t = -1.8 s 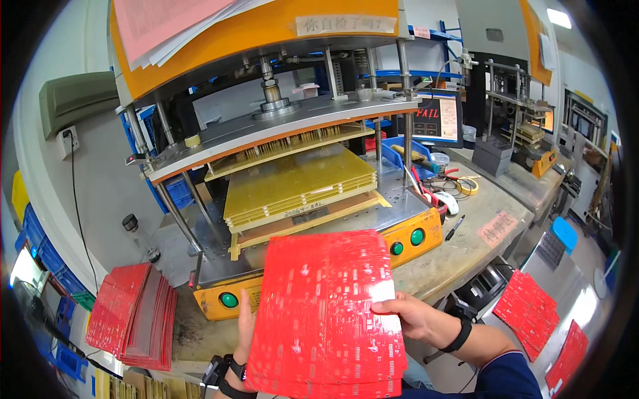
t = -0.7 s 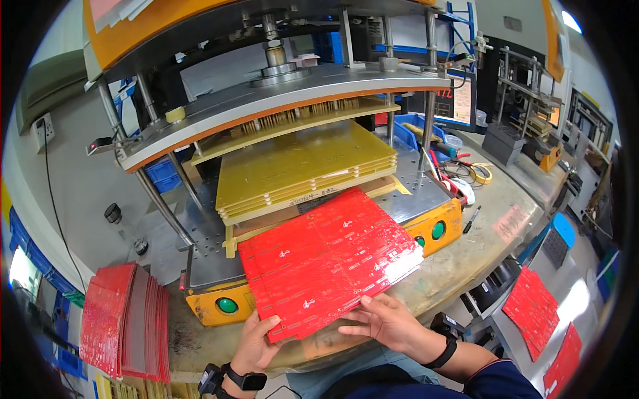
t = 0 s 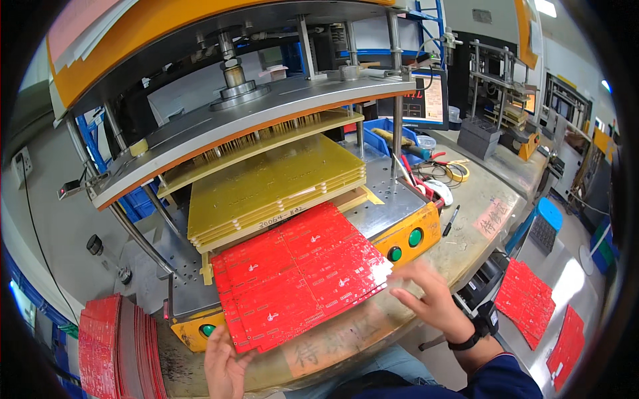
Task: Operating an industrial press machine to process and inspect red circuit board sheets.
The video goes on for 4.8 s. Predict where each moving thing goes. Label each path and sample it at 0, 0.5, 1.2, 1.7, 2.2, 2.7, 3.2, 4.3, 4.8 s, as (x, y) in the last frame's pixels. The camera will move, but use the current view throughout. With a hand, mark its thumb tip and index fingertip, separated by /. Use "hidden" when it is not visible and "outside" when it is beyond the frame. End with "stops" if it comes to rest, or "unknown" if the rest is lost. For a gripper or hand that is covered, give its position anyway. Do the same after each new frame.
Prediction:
red circuit board sheet: (302, 271) (296, 275) (250, 350) (237, 355) (228, 331) (293, 368) (296, 362) (280, 258) (265, 178)
left hand: (227, 346)/(226, 327) (230, 345)/(226, 326) outside outside outside/(171, 383) (180, 349)/(181, 355) (184, 345)/(185, 354) (199, 307)/(192, 284) (204, 205)/(204, 195)
right hand: (391, 299)/(387, 280) (376, 299)/(374, 282) (347, 374)/(329, 347) (338, 383)/(317, 355) (338, 342)/(333, 306) (369, 273)/(373, 282) (371, 267)/(380, 270) (377, 225)/(360, 214) (330, 157)/(328, 151)

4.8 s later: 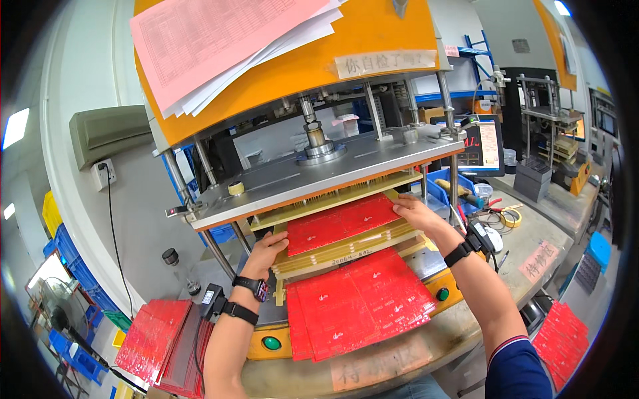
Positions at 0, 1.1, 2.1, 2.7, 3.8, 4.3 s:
left hand: (286, 240)/(286, 232) (295, 236)/(294, 229) (294, 369)/(285, 362) (283, 367)/(277, 363) (277, 365)/(272, 364) (275, 364)/(269, 362)
right hand: (395, 208)/(394, 202) (385, 207)/(384, 199) (368, 383)/(373, 381) (366, 381)/(369, 382) (361, 383)/(366, 384) (361, 383)/(366, 382)

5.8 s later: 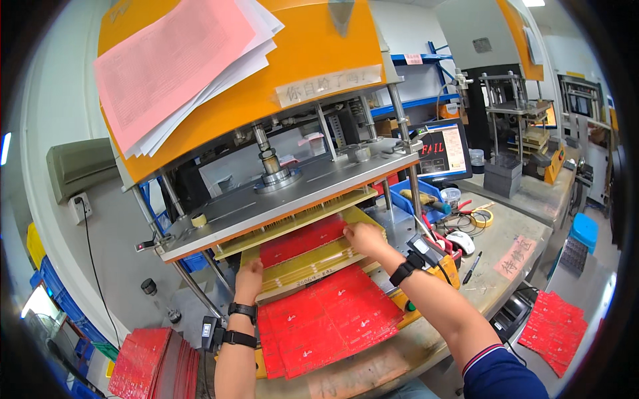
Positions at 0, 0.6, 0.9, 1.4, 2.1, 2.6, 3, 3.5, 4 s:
red circuit board sheet: (303, 240) (326, 306) (338, 349) outside outside (182, 375) (383, 360) (449, 363) (460, 365)
black marker pen: (472, 267) (472, 267) (472, 267) (472, 267) hidden hidden (467, 279) hidden hidden
left hand: (260, 265)/(257, 262) (281, 377)/(262, 355) (278, 398)/(281, 381) outside outside outside (306, 395)/(321, 379) (368, 377)/(383, 366) (373, 374)/(391, 361)
right hand: (345, 232)/(349, 229) (409, 297)/(411, 282) (425, 348)/(432, 324) (445, 309)/(441, 297) (474, 277)/(470, 272) (471, 268)/(479, 262) (460, 289)/(458, 285) (418, 348)/(415, 341) (421, 348)/(419, 343)

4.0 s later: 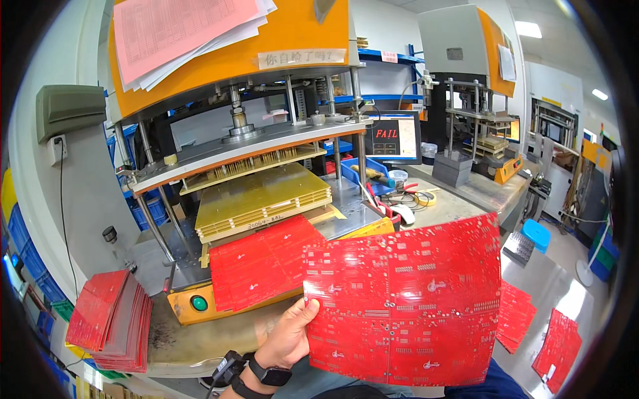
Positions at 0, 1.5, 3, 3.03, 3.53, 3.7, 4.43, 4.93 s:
red circuit board sheet: (397, 305) (336, 306) (328, 351) (329, 351) (329, 351) (330, 352) (330, 325) (386, 355)
black marker pen: hidden (336, 291) (347, 357) (349, 351) (361, 362) (359, 362) (356, 336) (391, 252)
black pen cap: hidden hidden (278, 380) (278, 380) (279, 380) (277, 379) (264, 354) (292, 346)
left hand: (314, 301)/(331, 293) (283, 324)/(289, 313) (280, 378)/(295, 375) (280, 378)/(295, 375) (281, 377)/(296, 375) (279, 377)/(294, 375) (281, 347)/(287, 339) (314, 369)/(321, 359)
right hand: (359, 283)/(356, 280) (320, 291)/(327, 288) (331, 370)/(340, 366) (334, 360)/(342, 357) (347, 374)/(353, 368) (345, 374)/(351, 369) (341, 344)/(347, 334) (395, 248)/(391, 244)

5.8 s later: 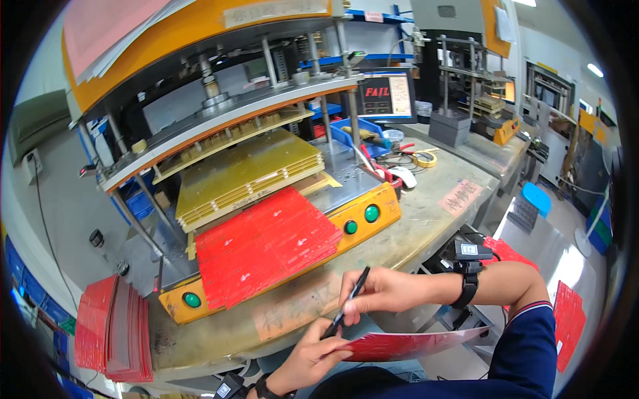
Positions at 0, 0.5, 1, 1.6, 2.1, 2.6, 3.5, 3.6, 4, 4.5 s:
red circuit board sheet: (411, 344) (358, 312) (414, 294) (511, 273) stops
red circuit board sheet: hidden hidden hidden hidden (268, 246) (268, 247) (285, 249) (286, 249) (284, 250) (236, 234)
black marker pen: (349, 300) (435, 201) (427, 196) stops
left hand: (346, 356)/(350, 345) (296, 323)/(298, 307) (360, 315)/(365, 295) (323, 346)/(334, 342) (226, 347)/(240, 348) (238, 331)/(252, 331) (259, 331)/(280, 334) (259, 332)/(280, 335) (258, 336)/(277, 334) (177, 292)/(175, 273)
right hand: (347, 311)/(344, 310) (437, 192)/(443, 206) (460, 300)/(454, 287) (553, 279)/(566, 272) (346, 228)/(354, 235) (352, 236)/(360, 240) (375, 243)/(370, 243) (375, 244)/(370, 244) (378, 245)/(373, 246) (316, 210)/(308, 209)

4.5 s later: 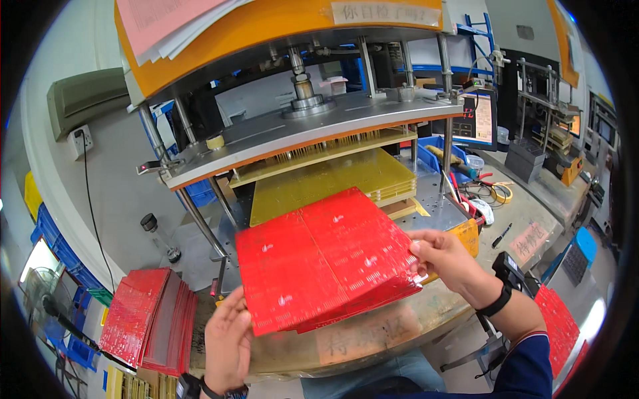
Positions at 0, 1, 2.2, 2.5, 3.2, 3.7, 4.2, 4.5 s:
red circuit board sheet: (324, 259) (325, 177) (328, 176) (328, 176) hidden hidden hidden hidden
left hand: (249, 315)/(247, 291) (277, 195)/(276, 185) (254, 212)/(255, 208) (259, 339)/(270, 348) (270, 340)/(264, 334) (263, 336)/(257, 332) stops
right hand: (412, 246)/(401, 241) (375, 163)/(381, 152) (403, 179)/(403, 163) (431, 308)/(432, 314) (368, 346)/(367, 346) (366, 344)/(367, 345) stops

